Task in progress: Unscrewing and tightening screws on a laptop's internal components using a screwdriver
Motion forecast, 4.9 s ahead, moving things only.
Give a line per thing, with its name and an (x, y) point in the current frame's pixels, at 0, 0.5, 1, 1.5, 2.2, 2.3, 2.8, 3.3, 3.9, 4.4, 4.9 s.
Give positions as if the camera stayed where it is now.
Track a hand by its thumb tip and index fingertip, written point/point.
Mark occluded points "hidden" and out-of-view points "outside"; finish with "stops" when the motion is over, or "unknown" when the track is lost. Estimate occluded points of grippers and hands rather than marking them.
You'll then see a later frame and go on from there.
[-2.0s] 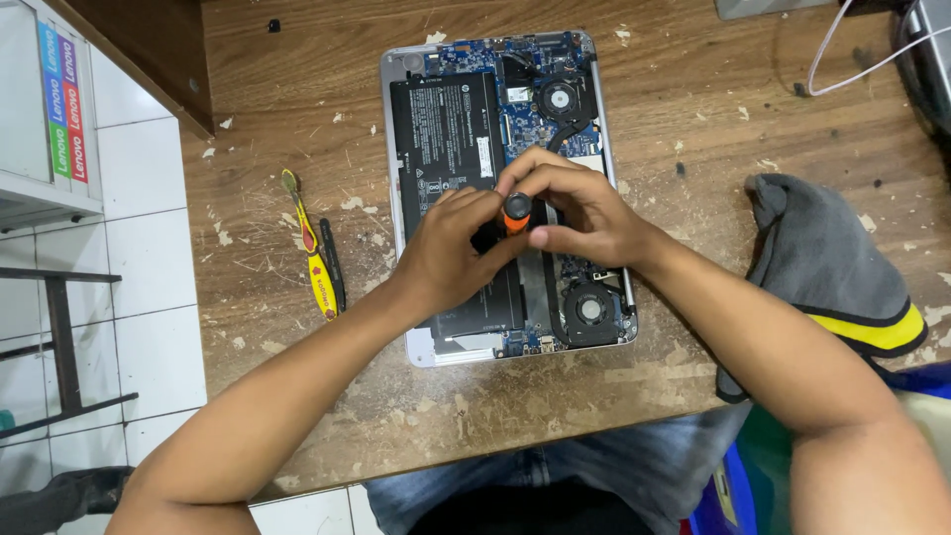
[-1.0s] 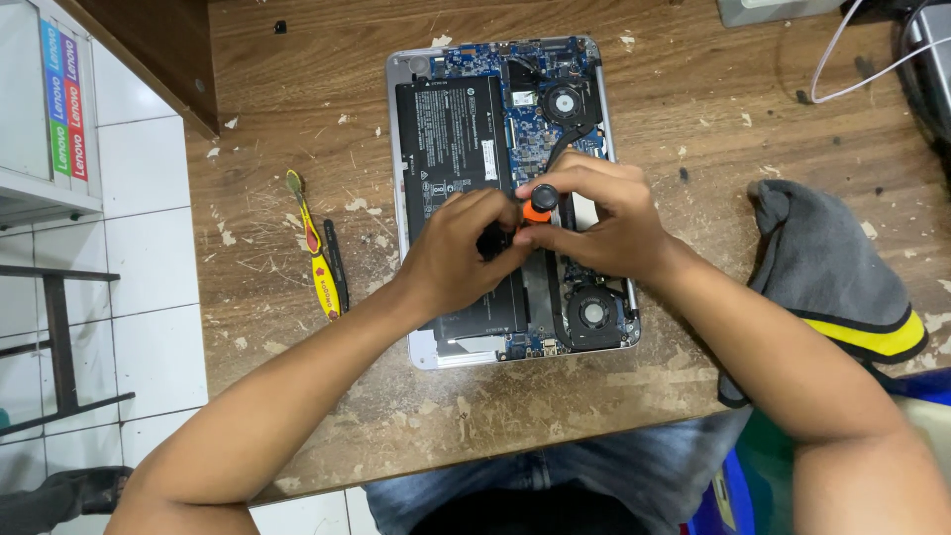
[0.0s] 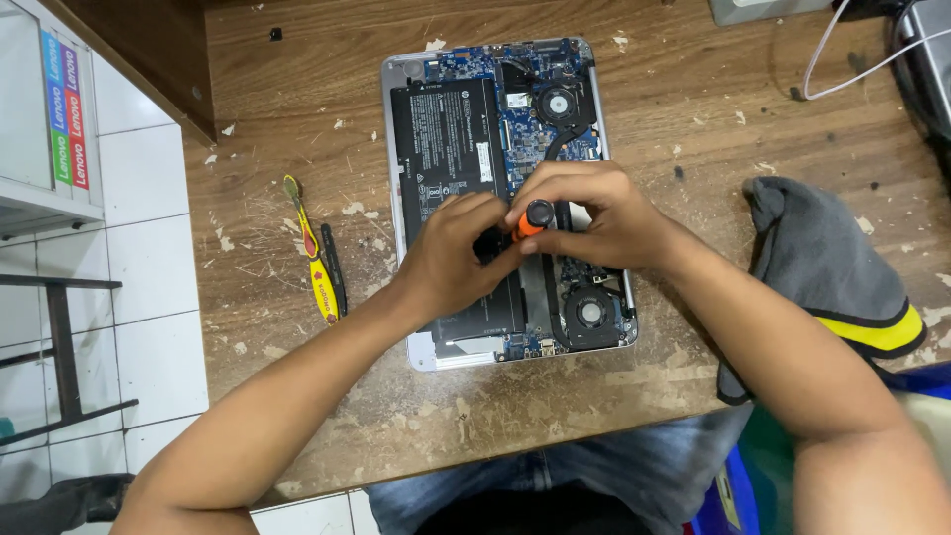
orange and black screwdriver: (529, 224) (537, 211) (538, 210) (530, 222) (534, 228) (534, 229) (531, 235) (549, 232) (539, 231) (529, 232) (553, 232)
left hand: (528, 245)/(507, 234) (523, 243)/(508, 241) (532, 242)/(509, 222) (538, 265)/(541, 201) (538, 254)/(552, 199) (534, 254)/(552, 203) (536, 252)/(546, 242) (545, 242)/(564, 213) (553, 248)/(559, 219) (557, 246)/(542, 217) (548, 256)/(563, 226)
right hand: (514, 244)/(506, 220) (524, 230)/(511, 216) (521, 236)/(521, 220) (535, 233)/(519, 230) (525, 249)/(512, 219) (529, 246)/(515, 221) (514, 260)/(515, 237) (537, 259)/(539, 251) (534, 241)/(522, 242) (531, 242)/(530, 228) (528, 251)/(514, 239)

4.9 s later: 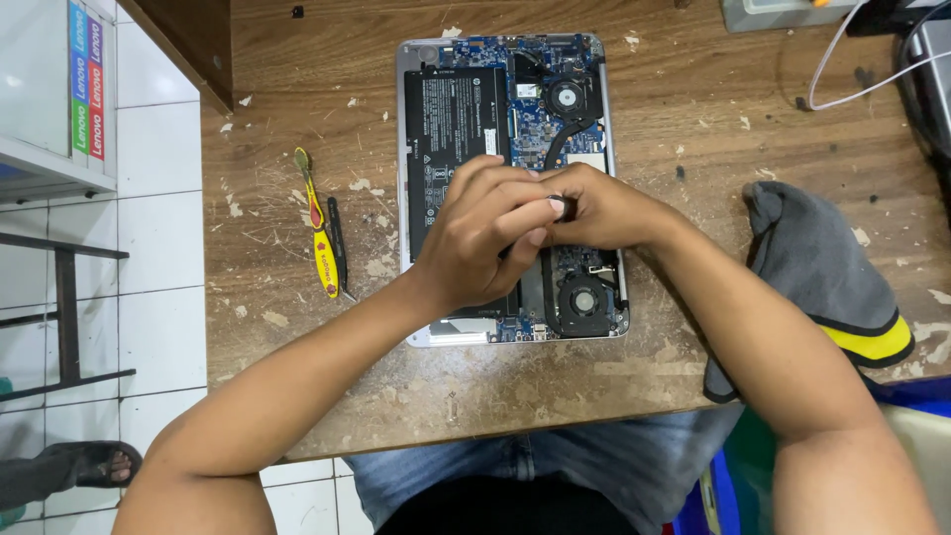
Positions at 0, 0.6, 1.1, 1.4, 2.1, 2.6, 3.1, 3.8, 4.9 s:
orange and black screwdriver: (553, 217) (543, 211) (542, 200) (547, 204) (552, 196) (547, 198) (549, 203) (554, 195) (550, 207)
left hand: (546, 236)/(562, 207) (552, 250)/(566, 216) (543, 214)/(561, 181) (582, 206)/(577, 189) (553, 211)/(565, 185) (545, 205)/(564, 172) (543, 209)/(566, 176) (545, 211)/(573, 179) (561, 226)/(568, 197)
right hand: (528, 238)/(516, 226) (540, 238)/(531, 235) (529, 227)/(523, 219) (538, 239)/(533, 225) (523, 229)/(537, 214) (538, 227)/(532, 215) (539, 228)/(528, 220) (531, 244)/(533, 229) (530, 234)/(543, 219)

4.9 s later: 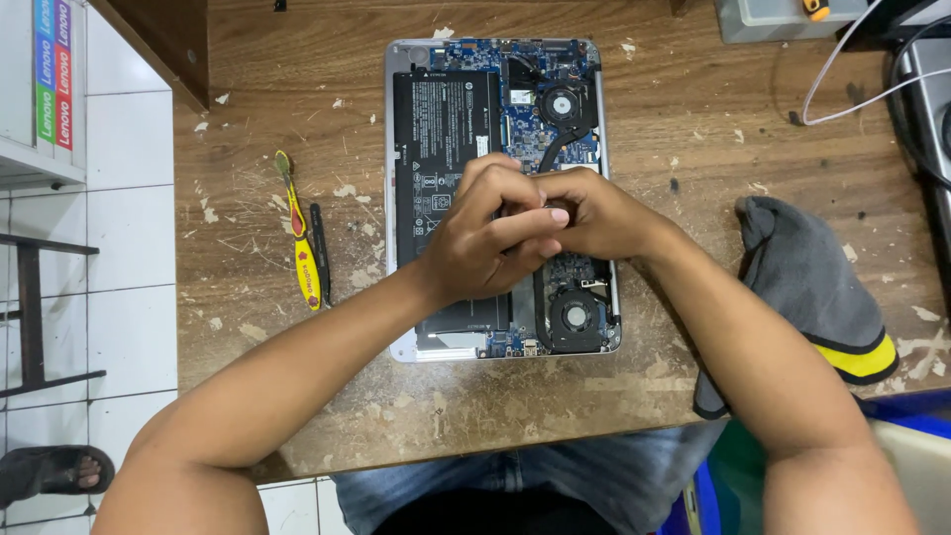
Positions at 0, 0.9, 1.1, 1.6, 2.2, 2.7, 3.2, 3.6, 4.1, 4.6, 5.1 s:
left hand: (556, 245)/(564, 216) (536, 255)/(568, 211) (536, 253)/(568, 207) (535, 255)/(569, 211) (537, 254)/(571, 209) (537, 250)/(572, 201) (535, 243)/(560, 188) (535, 242)/(566, 189) stops
right hand: (522, 248)/(535, 232) (526, 243)/(522, 220) (534, 242)/(528, 226) (522, 244)/(524, 224) (532, 240)/(533, 226) (537, 240)/(531, 227) (526, 233)/(521, 216) (526, 232)/(522, 208) (530, 234)/(518, 211) stops

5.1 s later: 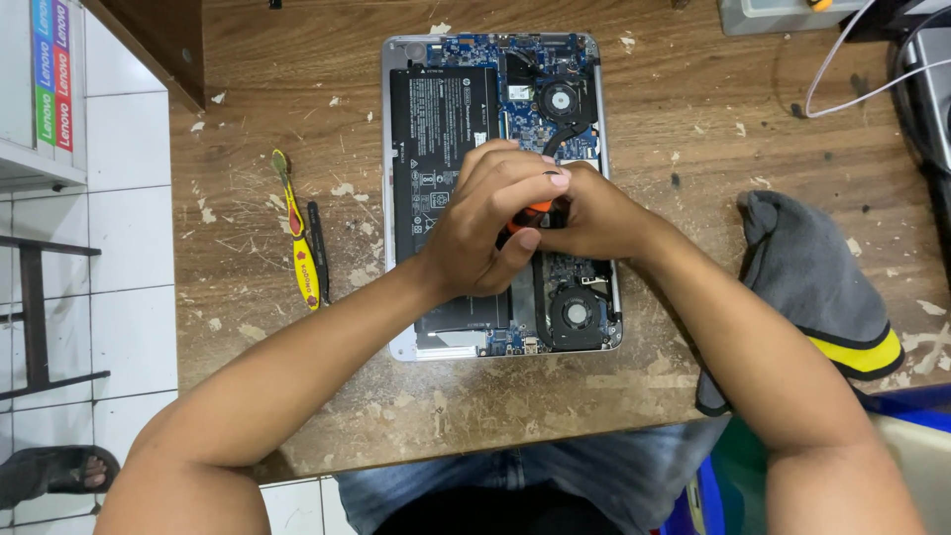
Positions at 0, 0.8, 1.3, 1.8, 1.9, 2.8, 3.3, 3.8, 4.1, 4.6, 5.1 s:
right hand: (520, 241)/(511, 210) (522, 244)/(514, 208) (531, 243)/(520, 222) (536, 230)/(525, 216) (524, 238)/(515, 203) (536, 224)/(521, 208) (533, 225)/(519, 199) (520, 232)/(515, 201) (527, 229)/(515, 214) (545, 227)/(528, 213) (526, 230)/(519, 205)

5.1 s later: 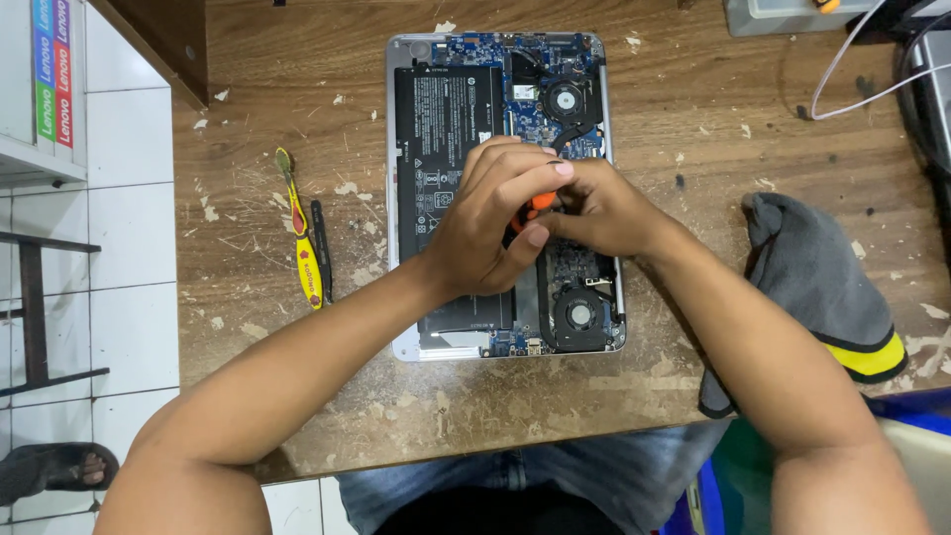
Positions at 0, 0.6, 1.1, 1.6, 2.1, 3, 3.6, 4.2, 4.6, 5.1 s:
left hand: (543, 233)/(567, 168) (541, 229)/(567, 169) (544, 230)/(566, 163) (544, 235)/(567, 170) (545, 233)/(568, 169) (551, 218)/(563, 180) (527, 231)/(561, 182) (561, 225)/(560, 187) (532, 225)/(562, 185) (555, 218)/(563, 186)
right hand: (529, 230)/(523, 206) (536, 227)/(519, 221) (515, 236)/(509, 212) (528, 229)/(511, 221) (532, 225)/(518, 225) (523, 236)/(524, 226) (526, 232)/(517, 226) (525, 232)/(526, 220) stops

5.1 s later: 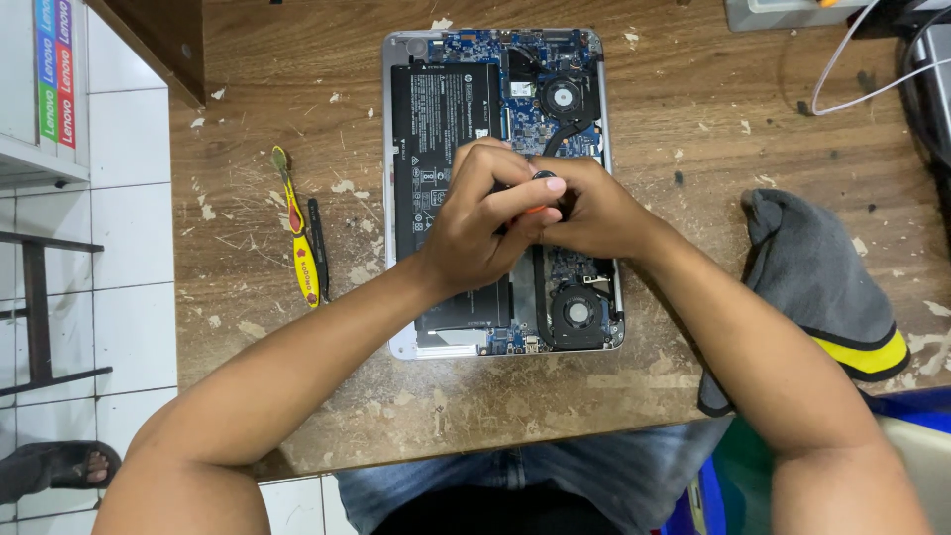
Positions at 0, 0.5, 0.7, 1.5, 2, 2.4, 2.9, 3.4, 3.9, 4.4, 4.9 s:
left hand: (552, 214)/(559, 182) (550, 222)/(569, 191) (560, 226)/(564, 194) (539, 232)/(569, 190) stops
right hand: (513, 228)/(524, 210) (526, 242)/(533, 228) (523, 230)/(531, 218) (531, 228)/(533, 218) (517, 233)/(517, 209) (537, 233)/(523, 229) (544, 227)/(532, 225) (539, 227)/(525, 220) (526, 244)/(511, 220) (521, 232)/(520, 217) (520, 233)/(521, 219)

